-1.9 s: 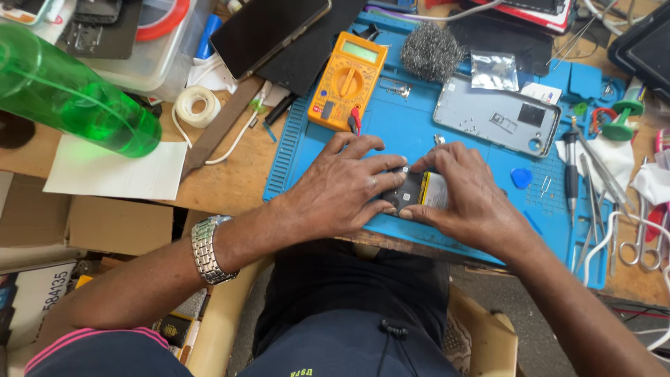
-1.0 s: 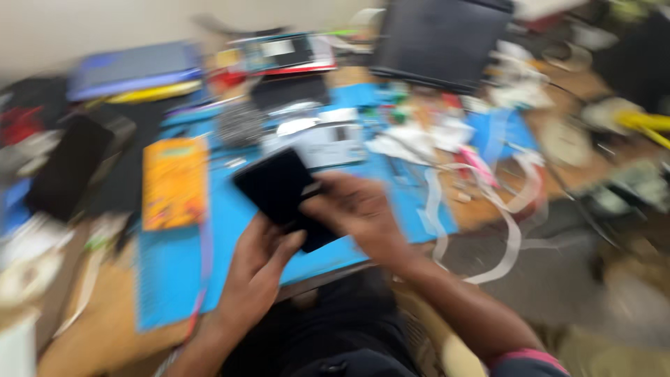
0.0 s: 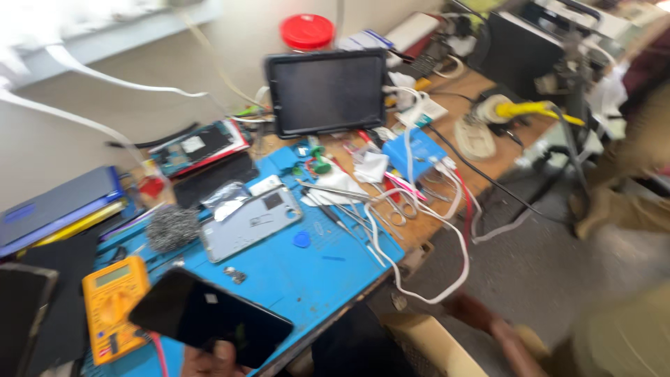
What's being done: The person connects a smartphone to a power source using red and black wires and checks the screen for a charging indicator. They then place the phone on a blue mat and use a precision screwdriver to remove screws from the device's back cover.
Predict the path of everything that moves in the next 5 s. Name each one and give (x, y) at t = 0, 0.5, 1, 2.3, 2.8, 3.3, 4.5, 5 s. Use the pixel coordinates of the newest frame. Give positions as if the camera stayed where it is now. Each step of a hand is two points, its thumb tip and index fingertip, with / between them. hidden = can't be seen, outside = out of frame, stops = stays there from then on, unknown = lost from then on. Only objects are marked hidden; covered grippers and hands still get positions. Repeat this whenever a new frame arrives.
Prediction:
black smartphone with exposed battery: (211, 317) (466, 344) (283, 311) (174, 319) (180, 317) (177, 319) (173, 309) (221, 317)
red charging cable: (467, 215) (473, 271) (448, 357) outside outside outside outside outside
left hand: (229, 339)/(208, 311) (356, 339)/(360, 297) (276, 354)/(285, 301) (179, 333)/(188, 319) (182, 331)/(192, 321) (185, 334)/(186, 322) (212, 329)/(198, 322) (243, 356)/(226, 317)
right hand: (465, 280)/(467, 276) (490, 252)/(470, 262) outside/(508, 362) (248, 327)/(240, 314) (241, 338)/(238, 316) (239, 331)/(241, 336) (251, 323)/(252, 335) (219, 290)/(221, 273)

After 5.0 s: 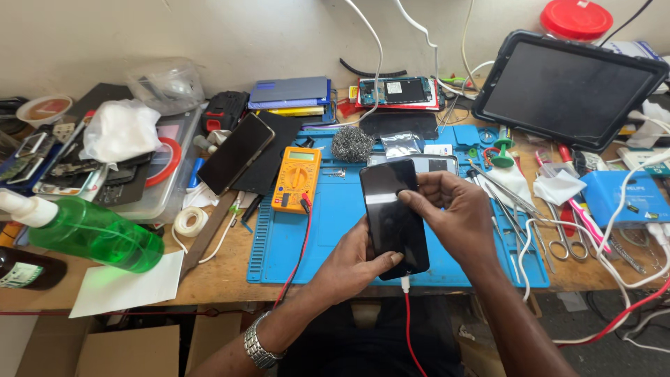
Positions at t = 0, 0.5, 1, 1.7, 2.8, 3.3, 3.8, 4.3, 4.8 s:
black smartphone with exposed battery: (395, 218) (402, 220) (406, 204) (413, 207) (406, 210) (410, 208) (429, 163) (382, 105) (427, 169)
left hand: (399, 256)/(395, 221) (400, 253)/(400, 220) (395, 250)/(380, 255) (397, 259)/(381, 262) (399, 173)/(402, 167) (391, 176)/(403, 175) (410, 213)/(410, 212) (374, 157)/(376, 154) (412, 219)/(417, 212)
right hand: (406, 197)/(411, 187) (438, 257)/(436, 232) (415, 252)/(413, 234) (416, 255)/(417, 240) (419, 258)/(421, 249) (424, 253)/(420, 236) (441, 213)/(440, 195) (394, 154)/(394, 142) (438, 215)/(437, 201)

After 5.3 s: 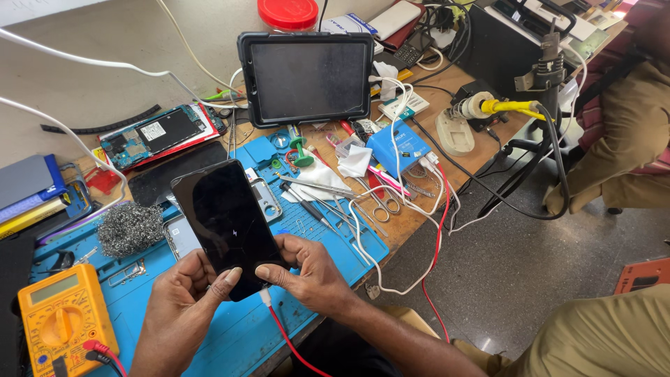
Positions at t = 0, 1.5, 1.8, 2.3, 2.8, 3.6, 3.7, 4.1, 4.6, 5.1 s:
black smartphone with exposed battery: (229, 230) (235, 229) (228, 241) (223, 242) (248, 227) (256, 209) (250, 211) (239, 227) (161, 166) (125, 160)
yellow digital multimeter: (67, 320) (67, 320) (67, 320) (67, 320) (67, 320) outside outside outside outside outside
left hand: (236, 275)/(233, 275) (226, 265)/(216, 240) (179, 228)/(170, 212) (156, 171)/(152, 177) unknown
right hand: (258, 272)/(254, 252) (261, 268)/(257, 248) (253, 280)/(249, 260) (249, 280)/(241, 264) (269, 272)/(265, 251) (278, 244)/(281, 234) (278, 248)/(281, 235) (260, 271)/(256, 250) (200, 223)/(198, 208) (165, 210)/(156, 192)

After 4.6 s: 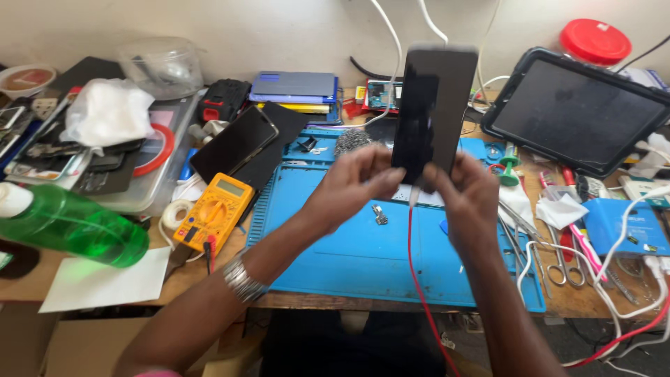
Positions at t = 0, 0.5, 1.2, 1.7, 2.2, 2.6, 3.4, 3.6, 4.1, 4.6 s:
black smartphone with exposed battery: (432, 115) (405, 100) (399, 107) (421, 154) (430, 137) (457, 151) (406, 158) (399, 162) (391, 177) (427, 145)
left hand: (397, 178)/(399, 162) (383, 151)/(385, 146) (373, 165)/(376, 156) (382, 186)/(378, 178) (403, 184)/(401, 178) (439, 176)/(443, 172) (384, 155)/(391, 159) (379, 153)/(389, 158) (380, 153)/(383, 136) (404, 181)/(405, 181)
right hand: (425, 172)/(427, 161) (405, 149)/(405, 134) (407, 165)/(409, 147) (468, 211)/(465, 204) (473, 169)/(486, 142) (506, 127)/(503, 117) (421, 170)/(416, 162) (416, 174)/(410, 166) (412, 185)/(405, 176) (445, 154)/(441, 144)

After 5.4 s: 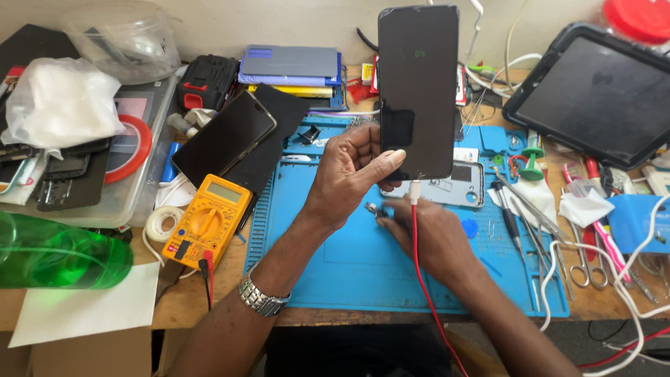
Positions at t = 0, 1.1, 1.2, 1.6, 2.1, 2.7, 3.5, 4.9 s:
black smartphone with exposed battery: (418, 92) (426, 134) (427, 133) (425, 136) (429, 131) (425, 130) (427, 143) (428, 134)
left hand: (398, 155)/(403, 148) (412, 187)/(412, 167) (411, 188)/(413, 169) (407, 186)/(410, 168) (410, 182)/(411, 168) (407, 177)/(409, 162) (402, 173)/(407, 170) (412, 186)/(408, 183)
right hand: (385, 222)/(387, 207) (429, 182)/(425, 162) (429, 182)/(425, 163) (438, 177)/(424, 167) (447, 172)/(426, 166) (424, 187)/(424, 162) (433, 183)/(426, 170) (438, 187)/(426, 174)

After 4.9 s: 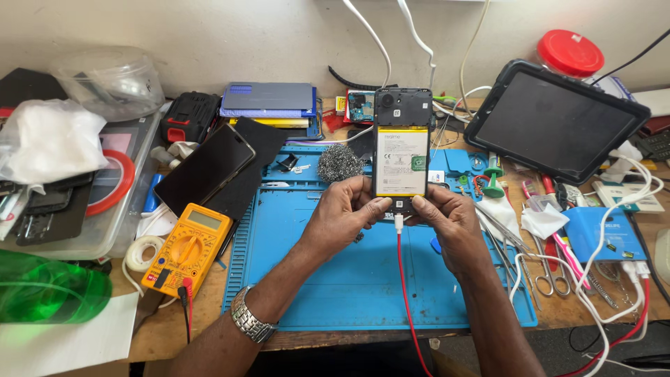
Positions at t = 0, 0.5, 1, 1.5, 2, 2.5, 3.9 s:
black smartphone with exposed battery: (402, 153) (385, 178) (395, 224) (395, 234) (399, 230) (397, 228) (408, 155)
left hand: (389, 200)/(387, 198) (364, 168)/(367, 155) (386, 187)/(389, 179) (375, 174)/(384, 194) (392, 197)/(395, 188) (387, 191)/(388, 181) (392, 195)/(394, 168)
right hand: (414, 201)/(403, 189) (410, 221)/(399, 207) (406, 191)/(405, 171) (413, 188)/(403, 187) (418, 189)/(408, 186) (410, 205)/(405, 189) (409, 215)/(410, 179)

